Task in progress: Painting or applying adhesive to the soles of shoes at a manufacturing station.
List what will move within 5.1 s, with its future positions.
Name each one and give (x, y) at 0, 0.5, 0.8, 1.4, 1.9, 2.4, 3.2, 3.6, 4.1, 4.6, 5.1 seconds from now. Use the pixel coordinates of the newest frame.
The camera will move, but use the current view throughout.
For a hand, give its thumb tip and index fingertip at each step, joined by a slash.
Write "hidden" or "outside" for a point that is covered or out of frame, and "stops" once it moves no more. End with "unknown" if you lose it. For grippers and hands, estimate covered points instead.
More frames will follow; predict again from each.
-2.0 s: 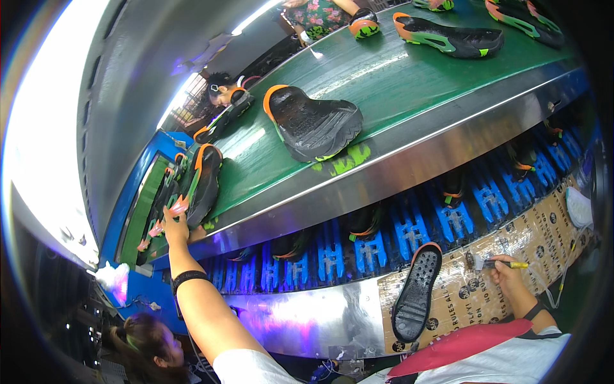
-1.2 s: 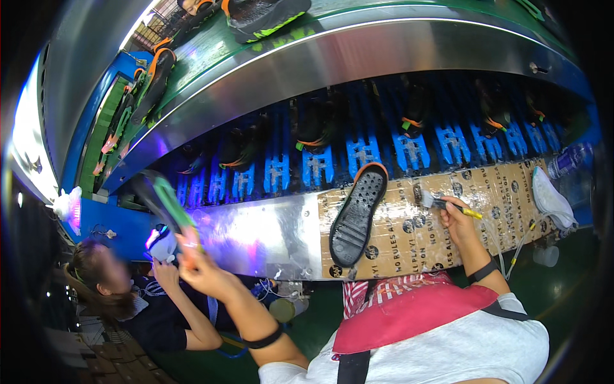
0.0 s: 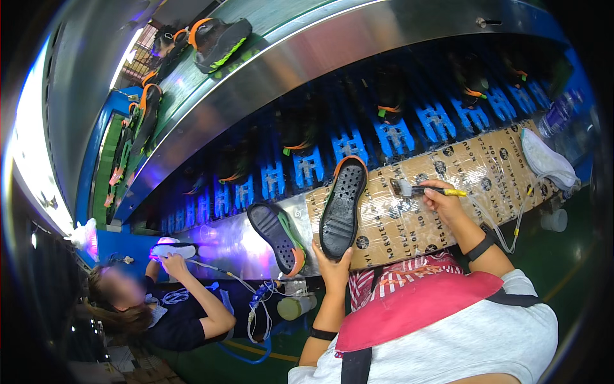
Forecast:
glue brush with yellow and black handle: (427, 190) (429, 189) (430, 190) (431, 186) (432, 186) (434, 182) (427, 188) (425, 197) (431, 192) (432, 195) (374, 249)
black sole with orange and green trim: (342, 207) (325, 207) (240, 244) (121, 175) (126, 160) (127, 148) (127, 148) (127, 148) hidden hidden hidden
black sole with orange and green trim: (276, 237) (276, 237) (276, 237) (276, 237) (276, 237) (276, 237) (271, 235) (282, 229) (297, 226) (322, 242) (350, 246)
left hand: (349, 250)/(315, 242) (315, 237)/(291, 228) (213, 292)/(206, 272) (120, 195)/(121, 204) (129, 169)/(129, 176) (120, 177)/(124, 196) (290, 246)/(263, 242) (298, 251)/(264, 246) (296, 238)/(292, 232) (315, 255)/(337, 241) (348, 255)/(369, 239)
right hand: (426, 191)/(421, 185) (428, 189)/(423, 184) (428, 189)/(424, 184) (430, 186)/(427, 181) (432, 185)/(430, 181) (436, 182)/(433, 178) (426, 189)/(421, 183) (424, 198)/(419, 191) (430, 194)/(424, 185) (429, 195)/(424, 186) (368, 246)/(367, 236)

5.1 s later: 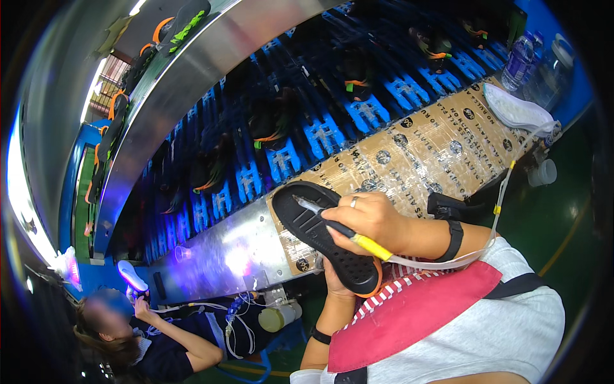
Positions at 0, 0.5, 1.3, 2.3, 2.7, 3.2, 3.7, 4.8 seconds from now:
glue brush with yellow and black handle: (342, 229) (339, 246) (336, 256) (340, 282) (341, 283) (347, 277) (350, 293) (354, 287)
black sole with orange and green trim: (321, 235) (320, 236) (304, 234) (265, 242) (254, 245) (249, 244) (267, 240) (348, 243)
left hand: (321, 246)/(342, 226) (319, 253)/(339, 234) (306, 260)/(325, 240) (271, 264)/(285, 234) (261, 271)/(279, 234) (254, 278)/(281, 234) (264, 272)/(280, 234) (316, 251)/(326, 240)
right hand: (336, 228)/(330, 216) (333, 248)/(326, 236) (334, 268)/(325, 255) (336, 297)/(321, 286) (338, 301)/(323, 288) (343, 289)/(328, 279) (347, 303)/(329, 296) (356, 287)/(334, 286)

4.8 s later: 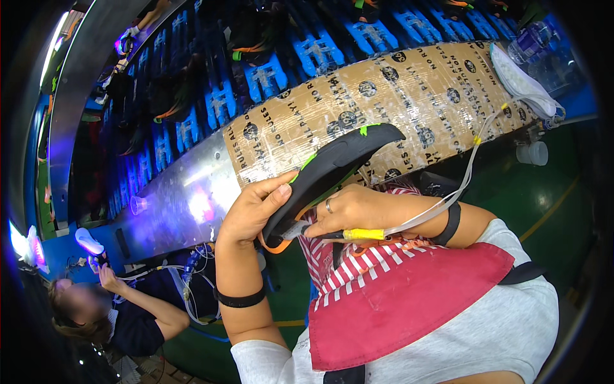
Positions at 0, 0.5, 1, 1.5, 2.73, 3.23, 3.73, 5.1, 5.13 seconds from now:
glue brush with yellow and black handle: (334, 234) (345, 217) (355, 168) (328, 159) (295, 176) (290, 223) (305, 207) (326, 254) (325, 247)
black sole with orange and green trim: (328, 178) (274, 153) (253, 190) (286, 177) (281, 165) (262, 161) (249, 160) (214, 172) (214, 170)
left hand: (288, 187)/(299, 175) (250, 172)/(267, 161) (222, 218)/(249, 181) (264, 217)/(290, 178) (284, 201)/(287, 170) (258, 203)/(273, 175) (244, 214)/(266, 159) (209, 229)/(231, 164) (206, 228)/(227, 165)
right hand: (336, 233)/(310, 232) (343, 232)/(325, 223) (348, 182)/(337, 164) (311, 169)/(304, 147) (290, 183)/(286, 164) (291, 225)/(278, 213) (290, 219)/(278, 200) (315, 264)/(293, 255) (316, 262)/(293, 251)

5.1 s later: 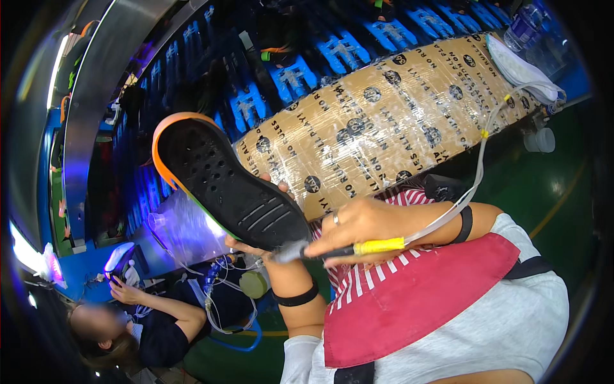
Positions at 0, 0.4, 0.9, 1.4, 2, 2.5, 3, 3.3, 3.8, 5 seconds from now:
glue brush with yellow and black handle: (340, 251) (341, 247) (352, 254) (357, 247) (353, 237) (359, 160) (367, 149) (394, 106) (387, 104) (387, 105)
black sole with orange and green trim: (230, 184) (247, 167) (320, 182) (325, 196) (310, 199) (313, 193) (280, 186) (252, 190) (186, 226) (27, 194)
left hand: (226, 239)/(243, 179) (223, 224)/(253, 169) (262, 206)/(296, 175) (281, 201)/(304, 187) (277, 209)/(300, 194) (281, 214)/(311, 186) (241, 223)/(255, 195) (261, 238)/(221, 234) (207, 280)/(179, 261) (60, 197)/(66, 208)
right hand: (332, 266)/(310, 256) (336, 247)/(314, 250) (360, 251)/(329, 252) (360, 245)/(337, 249) (349, 252)/(332, 244) (344, 177)/(337, 164) (357, 161)/(346, 144) (388, 103)/(380, 95) (381, 103)/(376, 98) (386, 102)/(386, 101)

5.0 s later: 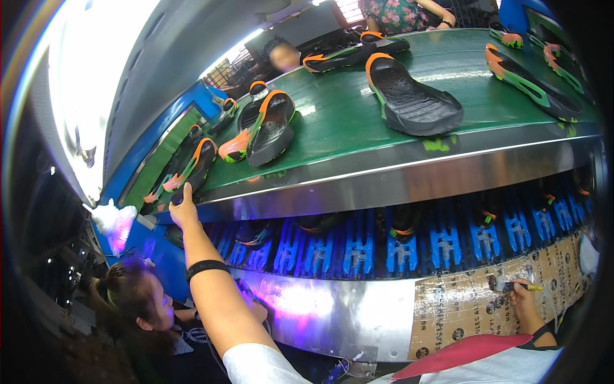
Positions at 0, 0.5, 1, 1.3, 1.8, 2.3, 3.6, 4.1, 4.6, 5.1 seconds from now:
glue brush with yellow and black handle: (515, 286) (520, 285) (516, 284) (511, 287) (512, 288) (508, 285) (507, 339) (474, 367) (480, 361) (463, 372)
black sole with orange and green trim: (195, 171) (201, 156) (229, 158) (229, 158) (229, 158) (229, 158) hidden hidden hidden hidden
black sole with orange and green trim: (244, 125) (244, 125) (244, 125) (241, 124) (196, 168) (444, 327) (448, 333) (453, 333) (446, 332) (447, 323)
left hand: (188, 183)/(182, 194) (182, 182)/(167, 196) (196, 173)/(180, 171) (228, 150)/(215, 146) (172, 205)/(180, 191) (405, 367)/(396, 370) (428, 346)/(456, 335) (438, 350)/(455, 336) (428, 349)/(448, 339) (426, 350)/(448, 333)
right hand: (516, 285)/(515, 282) (523, 282)/(521, 280) (517, 281)/(514, 278) (512, 287)/(510, 283) (512, 288)/(509, 282) (510, 283)/(505, 279) (499, 347)/(497, 337) (469, 364)/(470, 355) (473, 362)/(478, 354) (458, 375)/(461, 366)

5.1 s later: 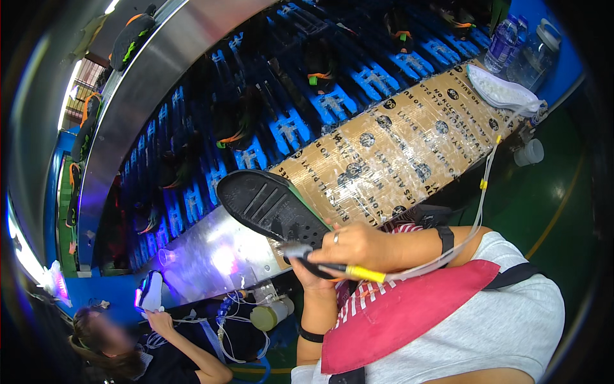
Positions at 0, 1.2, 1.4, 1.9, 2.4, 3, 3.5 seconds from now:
glue brush with yellow and black handle: (331, 265) (345, 271) (351, 277) (355, 273) (347, 273) (348, 239) (355, 213)
black sole with orange and green trim: (278, 213) (262, 217) (296, 216) (335, 221) (340, 228) (243, 200) (277, 242)
left hand: (284, 249)/(307, 222) (255, 254)/(278, 223) (269, 249)/(290, 223) (301, 234)/(316, 225) (309, 234)/(321, 229) (241, 234)/(253, 213) (257, 264)/(277, 233)
right hand: (330, 269)/(314, 258) (345, 292)/(327, 285) (349, 290)/(334, 287) (352, 274)/(333, 277) (344, 272)/(330, 274) (346, 256)/(331, 243) (353, 225)/(341, 213)

